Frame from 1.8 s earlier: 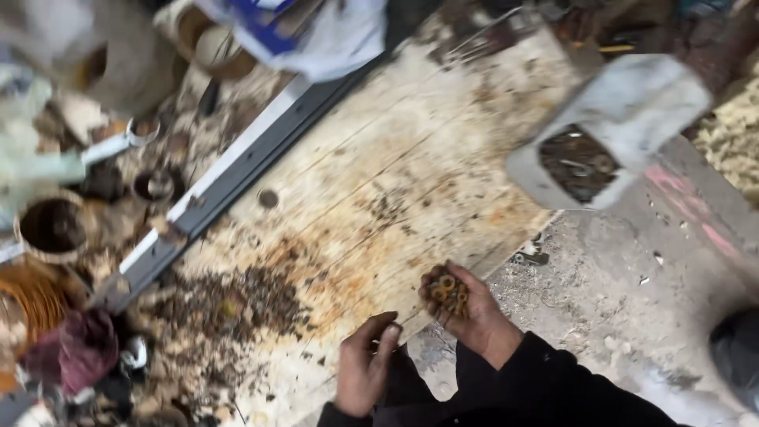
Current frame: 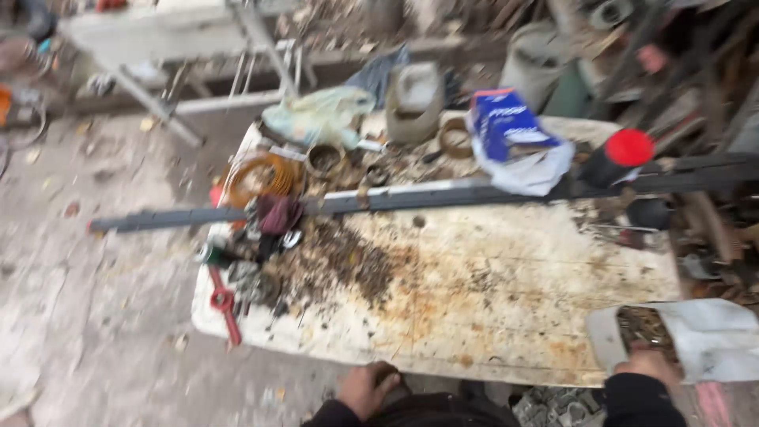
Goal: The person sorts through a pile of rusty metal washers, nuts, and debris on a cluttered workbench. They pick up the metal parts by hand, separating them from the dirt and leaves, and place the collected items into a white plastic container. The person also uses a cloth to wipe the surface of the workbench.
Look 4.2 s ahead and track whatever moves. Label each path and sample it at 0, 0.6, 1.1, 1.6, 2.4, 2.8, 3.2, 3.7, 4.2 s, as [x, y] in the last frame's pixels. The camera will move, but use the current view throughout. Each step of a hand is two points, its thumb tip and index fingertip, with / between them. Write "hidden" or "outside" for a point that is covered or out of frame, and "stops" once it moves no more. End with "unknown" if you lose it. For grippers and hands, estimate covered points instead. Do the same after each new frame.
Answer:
yellow and red leaf: [353, 257] [353, 257] [353, 257] [350, 249] [292, 228] [263, 217] stops
left hand: [397, 376]/[394, 370] [344, 344]/[341, 342] [338, 257]/[329, 256] [287, 262]/[282, 260] [312, 264]/[310, 264] [325, 248]/[322, 250] [305, 256]/[306, 257] [324, 247]/[325, 243] [332, 252]/[331, 252]

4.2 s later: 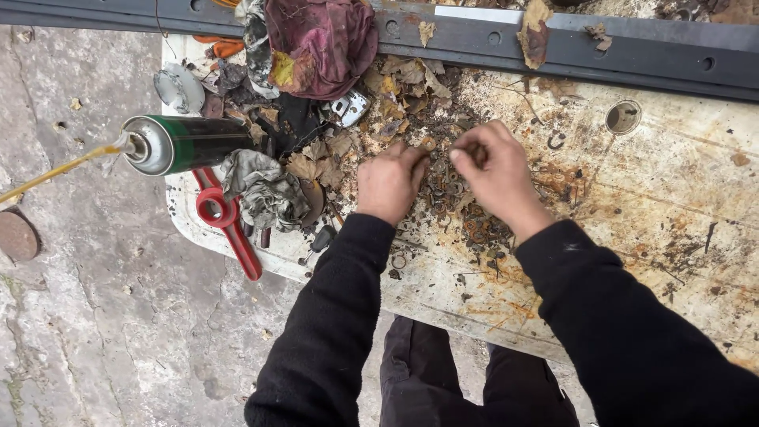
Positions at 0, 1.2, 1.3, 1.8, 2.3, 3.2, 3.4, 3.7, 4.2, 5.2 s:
handful of small rusty nuts and washers: [477, 153] [475, 177] [478, 178] [496, 183] [493, 150] [497, 149] [498, 149] [519, 207] [520, 237] hidden
left hand: [425, 162]/[421, 158] [425, 180]/[418, 169] [421, 178]/[415, 169] [392, 193]/[386, 202] [428, 143]/[423, 142] [433, 189]/[433, 183] [423, 188]/[424, 186] [426, 192]/[427, 187] [407, 193]/[407, 193] [476, 240]/[470, 231]
right hand: [455, 161]/[461, 156] [460, 177]/[469, 165] [443, 170]/[449, 157] [496, 162]/[487, 169] [475, 148]/[484, 140] [469, 148]/[475, 143] [480, 156]/[483, 151] [530, 192]/[515, 202] [542, 215]/[501, 215] [514, 259]/[498, 255]

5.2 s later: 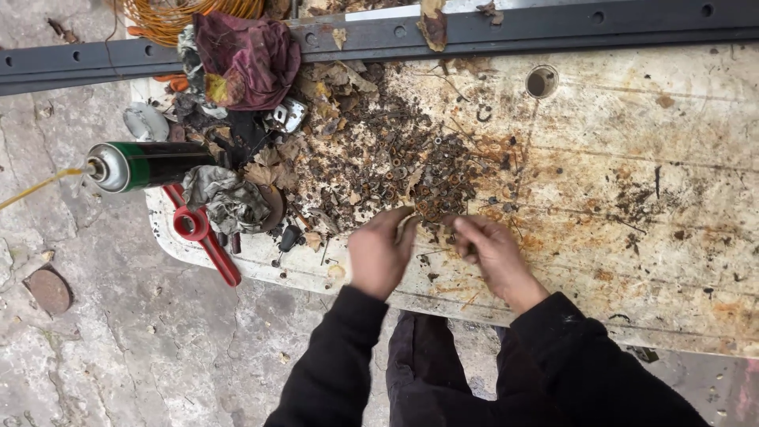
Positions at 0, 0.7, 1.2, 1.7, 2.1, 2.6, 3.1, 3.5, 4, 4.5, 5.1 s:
handful of small rusty nuts and washers: hidden [501, 221] hidden hidden hidden [476, 186] [505, 197] [485, 184] hidden hidden hidden
left hand: [411, 213]/[407, 206] [398, 236]/[407, 235] [396, 233]/[403, 234] [457, 178]/[467, 171] [414, 191]/[420, 201] [437, 174]/[440, 163] [430, 175]/[427, 167] [418, 145]/[421, 138] [386, 150]/[387, 141] [377, 151]/[381, 156] [406, 156]/[398, 155]
right hand: [455, 228]/[443, 227] [492, 210]/[491, 211] [429, 246]/[442, 232] [488, 207]/[488, 225] [462, 185]/[470, 176] [455, 192]/[464, 194] [486, 196]/[487, 194] [480, 155]/[477, 174] [426, 145]/[433, 142] [455, 132]/[454, 140] [445, 145]/[449, 144]

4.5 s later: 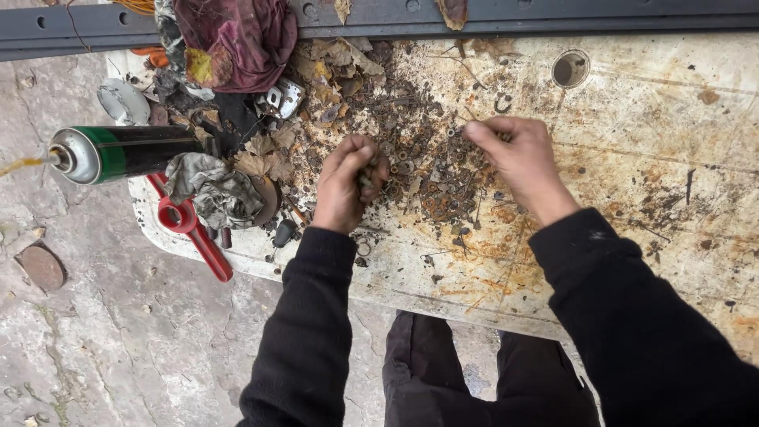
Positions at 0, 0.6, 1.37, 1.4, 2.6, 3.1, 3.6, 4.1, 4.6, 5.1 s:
handful of small rusty nuts and washers: hidden hidden [462, 220] [457, 223] outside hidden hidden hidden hidden hidden
left hand: [384, 143]/[387, 148] [414, 148]/[405, 146] [448, 236]/[446, 232] [455, 243]/[453, 239] outside outside [438, 246]/[434, 239] [421, 217]/[415, 212] [401, 223]/[409, 220] [433, 223]/[424, 215]
right hand: [472, 126]/[471, 134] [458, 137]/[462, 136] [470, 192]/[448, 211] [465, 195]/[442, 215] outside outside [529, 306]/[537, 283] [460, 219]/[471, 214] [468, 226]/[474, 217] [446, 216]/[454, 206]

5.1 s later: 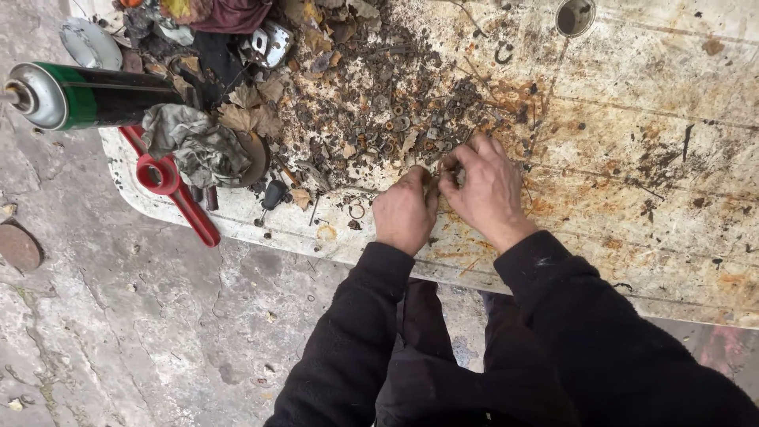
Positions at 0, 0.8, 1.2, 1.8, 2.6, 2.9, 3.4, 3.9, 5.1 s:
small bunch of rusty metal parts: [484, 180] [482, 170] [508, 182] hidden hidden [511, 158] [510, 166] hidden hidden
left hand: [433, 186]/[424, 177] [419, 174]/[424, 171] [451, 157]/[446, 147] [451, 133]/[447, 134] [471, 124]/[471, 108] [437, 143]/[437, 143] [426, 111]/[416, 104] [362, 116]/[352, 102] [388, 127]/[384, 128]
right hand: [447, 177]/[456, 166] [465, 170]/[477, 169] [501, 176]/[502, 171] [478, 157]/[492, 150] [480, 151]/[489, 144] [489, 164]/[492, 163] [495, 144]/[498, 162] [493, 109]/[501, 103] [400, 120]/[403, 106]

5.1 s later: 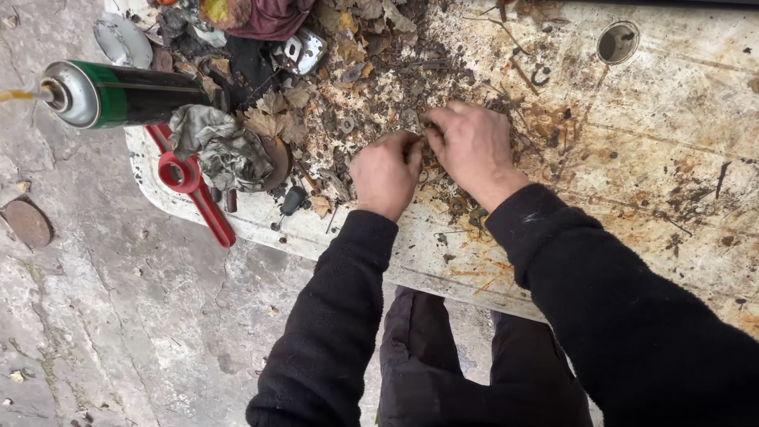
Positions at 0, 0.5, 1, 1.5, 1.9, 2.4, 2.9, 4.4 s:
small bunch of rusty metal parts: hidden [509, 141] [451, 151] [463, 169] [476, 187] [487, 225] [512, 227] [490, 176]
left hand: [415, 143]/[412, 143] [423, 127]/[416, 131] [361, 162]/[374, 150] [393, 160]/[387, 154] [383, 180]/[384, 184] [384, 173]/[391, 180] [432, 164]/[428, 154] [397, 173]/[409, 183]
right hand: [428, 136]/[433, 122] [504, 116]/[492, 132] [439, 154]/[446, 140] [412, 176]/[416, 160] [456, 168]/[454, 174] [488, 202]/[470, 225] [484, 220]/[482, 218] [473, 174]/[477, 171]

